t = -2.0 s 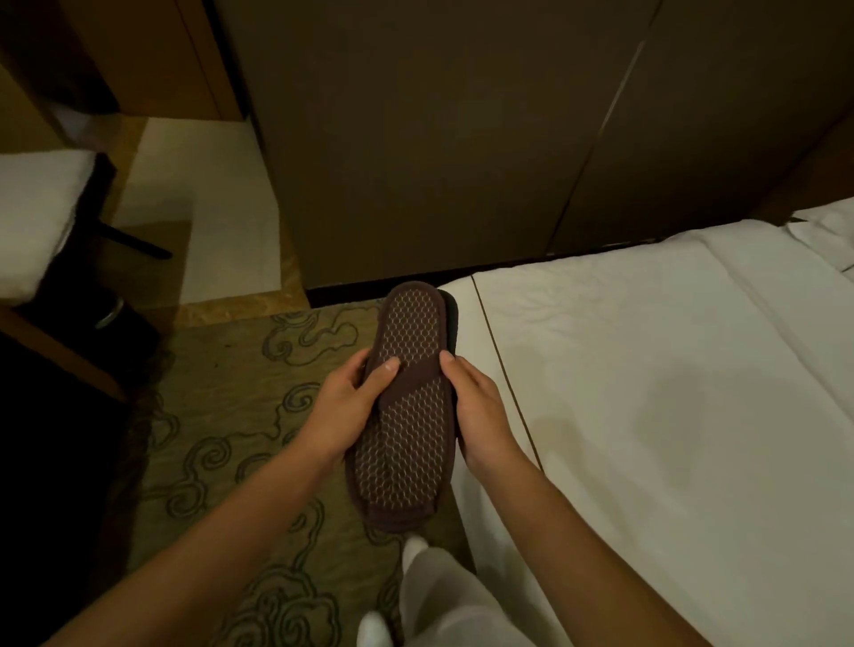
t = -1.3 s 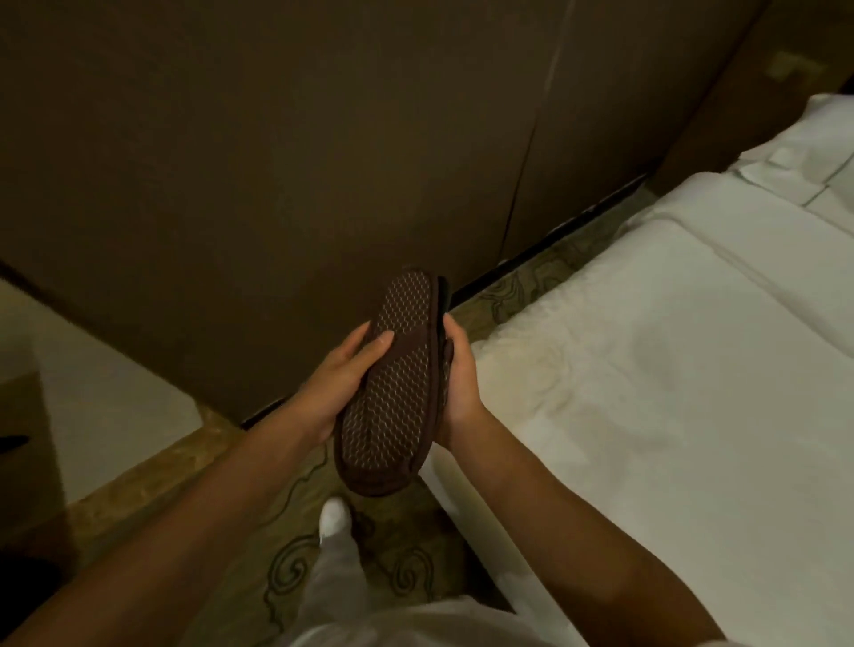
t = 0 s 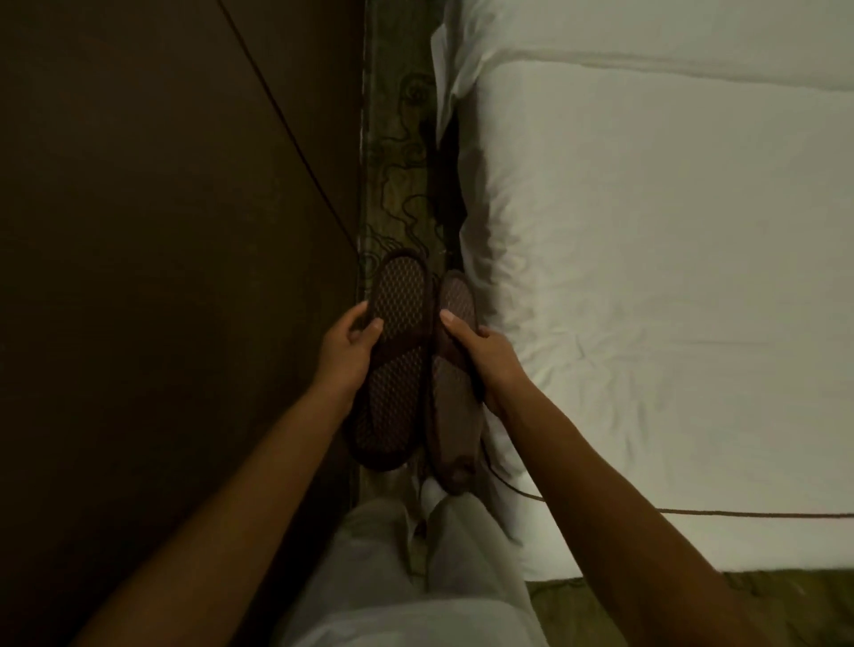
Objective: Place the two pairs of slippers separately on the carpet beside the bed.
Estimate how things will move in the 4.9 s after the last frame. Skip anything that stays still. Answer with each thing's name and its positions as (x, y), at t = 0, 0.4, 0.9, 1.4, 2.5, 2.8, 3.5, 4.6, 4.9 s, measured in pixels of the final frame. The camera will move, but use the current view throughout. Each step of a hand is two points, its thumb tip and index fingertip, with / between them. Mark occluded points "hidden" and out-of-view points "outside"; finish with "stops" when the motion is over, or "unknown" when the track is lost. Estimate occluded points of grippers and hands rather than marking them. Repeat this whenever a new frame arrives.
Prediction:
brown woven slipper: (394, 358) (391, 299) (406, 317) (405, 312) (402, 323) (407, 319) stops
brown woven slipper: (454, 380) (438, 323) (422, 349) (420, 340) (418, 353) (418, 353) (411, 342) (410, 344) (403, 346)
left hand: (379, 323)/(372, 302) (385, 274)/(384, 259) (403, 303)/(404, 293) (397, 328)/(389, 319) (386, 339)/(381, 328) (399, 334)/(392, 317) (395, 314)/(397, 306) (391, 331)/(387, 320) (382, 344)/(376, 333)
right hand: (438, 316)/(443, 329) (447, 300)/(451, 305) (434, 339)/(439, 352) (434, 371)/(432, 376) (415, 358)/(424, 351) (416, 353)/(428, 344) (409, 342)/(414, 337) (405, 351)/(413, 342) (401, 348)/(410, 340)

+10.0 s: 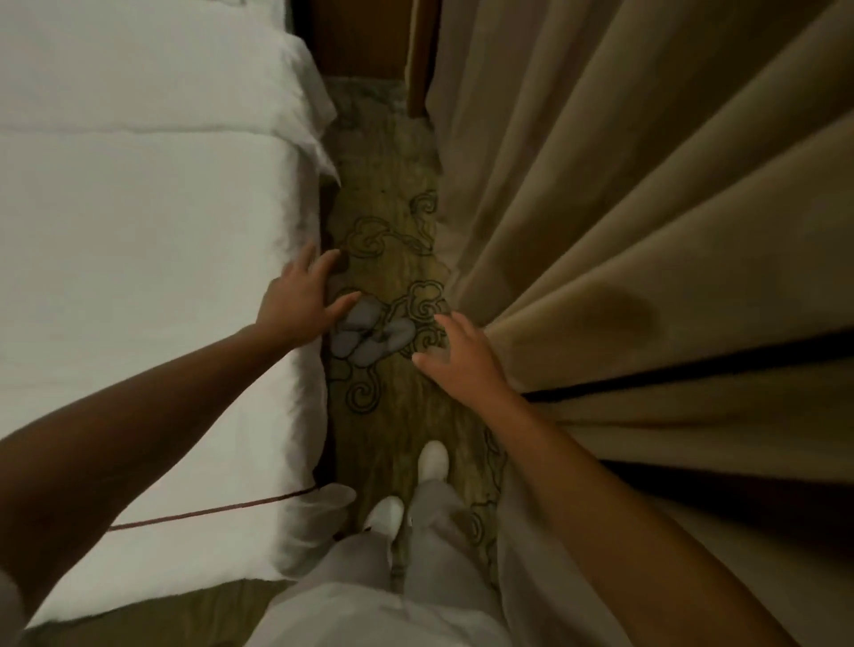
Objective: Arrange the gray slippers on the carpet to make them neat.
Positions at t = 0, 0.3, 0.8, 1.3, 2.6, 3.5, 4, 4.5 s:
left hand: (359, 294)/(334, 253) (362, 293)/(339, 265) (365, 321)/(356, 306) (367, 330)/(362, 315) (368, 321)/(366, 317) (372, 322)/(373, 315) (364, 320)/(363, 315) (365, 328)/(362, 312)
right hand: (413, 351)/(438, 313) (403, 331)/(420, 305) (376, 333)/(387, 319) (376, 338)/(383, 325) (376, 334)/(375, 339) (373, 330)/(372, 333) (377, 336)/(374, 344) (372, 334)/(372, 340)

